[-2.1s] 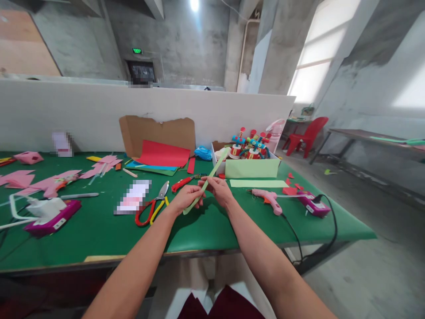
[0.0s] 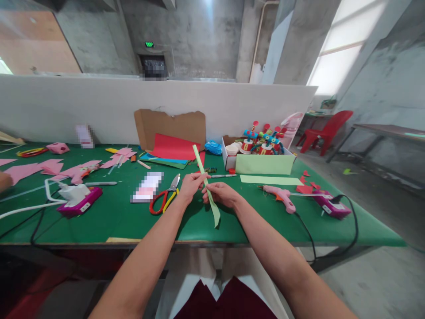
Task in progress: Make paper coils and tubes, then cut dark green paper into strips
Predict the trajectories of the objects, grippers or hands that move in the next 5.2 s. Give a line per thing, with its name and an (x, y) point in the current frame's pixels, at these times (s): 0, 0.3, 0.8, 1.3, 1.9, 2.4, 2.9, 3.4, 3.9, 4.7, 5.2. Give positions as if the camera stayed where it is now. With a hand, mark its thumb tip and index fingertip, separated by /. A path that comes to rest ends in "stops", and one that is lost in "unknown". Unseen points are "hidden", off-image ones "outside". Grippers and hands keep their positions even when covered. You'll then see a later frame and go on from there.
light green folded paper strip: (206, 182) (202, 177) (198, 173) (194, 170) (193, 167) (188, 164) (186, 165) (184, 162) (182, 159) (184, 158) (193, 160)
left hand: (208, 171)/(210, 176) (209, 172)/(211, 178) (205, 170)/(209, 177) (202, 168)/(206, 175) (203, 168)/(206, 176) (198, 166)/(202, 172) (195, 165)/(201, 171) (195, 165)/(201, 171) (208, 174)/(203, 181) (207, 172)/(200, 181) (210, 176)/(204, 183)

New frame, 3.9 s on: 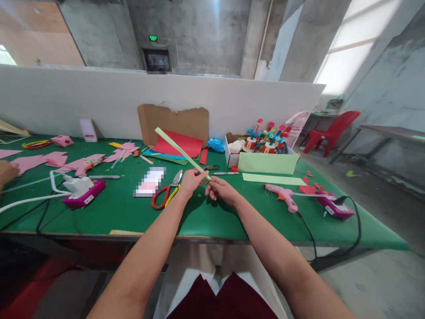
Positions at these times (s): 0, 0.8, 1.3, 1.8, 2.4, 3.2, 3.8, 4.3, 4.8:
light green folded paper strip: (185, 155) (187, 154) (196, 157) (194, 155) (185, 155) (225, 154) (229, 160) (230, 164) (223, 171)
left hand: (211, 171)/(205, 178) (210, 169)/(203, 178) (213, 173)/(206, 180) (213, 171)/(205, 179) (200, 164)/(195, 174) (213, 172)/(209, 183) (214, 185)/(207, 192) (209, 187)/(203, 195) (205, 194)/(197, 202)
right hand: (205, 181)/(206, 184) (206, 178)/(208, 187) (208, 176)/(205, 186) (206, 178)/(208, 189) (206, 182)/(209, 192) (210, 179)/(213, 182) (207, 182)/(210, 184) (209, 178)/(212, 182) (217, 171)/(219, 178)

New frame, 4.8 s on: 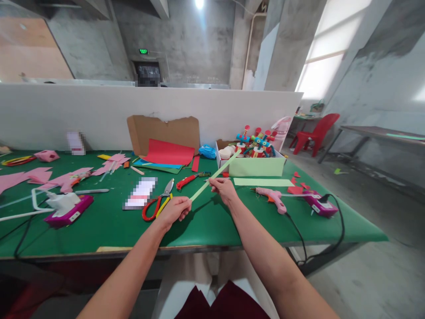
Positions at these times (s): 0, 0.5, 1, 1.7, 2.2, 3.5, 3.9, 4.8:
light green folded paper strip: (213, 177) (209, 183) (209, 187) (203, 197) (204, 202) (199, 200) stops
left hand: (195, 201)/(188, 210) (189, 208)/(181, 218) (197, 191)/(195, 197) (203, 187)/(201, 190) (202, 191)/(201, 194) (209, 185)/(204, 192) stops
right hand: (207, 178)/(210, 184) (212, 174)/(214, 179) (206, 179)/(204, 188) (200, 181)/(206, 187) (199, 185)/(206, 188) (202, 182)/(203, 187) stops

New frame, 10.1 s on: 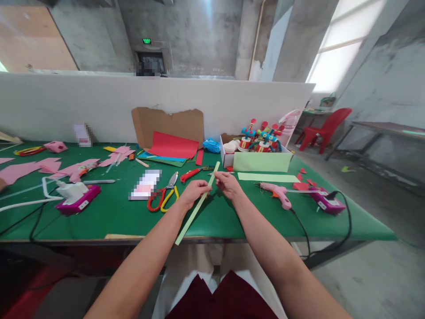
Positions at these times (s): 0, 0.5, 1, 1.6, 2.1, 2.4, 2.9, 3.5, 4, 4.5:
light green folded paper strip: (201, 201) (202, 202) (203, 199) (202, 196) (202, 197) (203, 200) (202, 196) (202, 196) (204, 194) (205, 188)
right hand: (212, 172)/(215, 174) (216, 169)/(221, 175) (222, 166)/(225, 172) (206, 177)/(211, 182) (212, 173)/(218, 177) (223, 165)/(226, 170) (204, 178)/(211, 183) (205, 178)/(211, 183) (207, 176)/(214, 181) (206, 178)/(210, 183)

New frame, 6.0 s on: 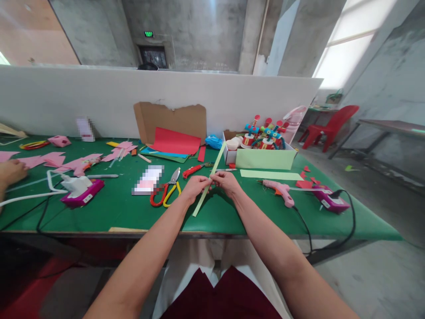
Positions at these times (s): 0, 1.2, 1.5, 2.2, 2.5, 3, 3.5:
left hand: (217, 179)/(212, 185) (207, 169)/(202, 176) (206, 169)/(202, 177) (202, 166)/(202, 173) (202, 166)/(202, 174) (207, 169)/(204, 176) (205, 169)/(200, 176)
right hand: (207, 175)/(213, 180) (205, 177)/(202, 182) (205, 177)/(199, 185) (204, 177)/(197, 183) (204, 177)/(197, 184) (202, 174)/(200, 184) (207, 173)/(201, 180)

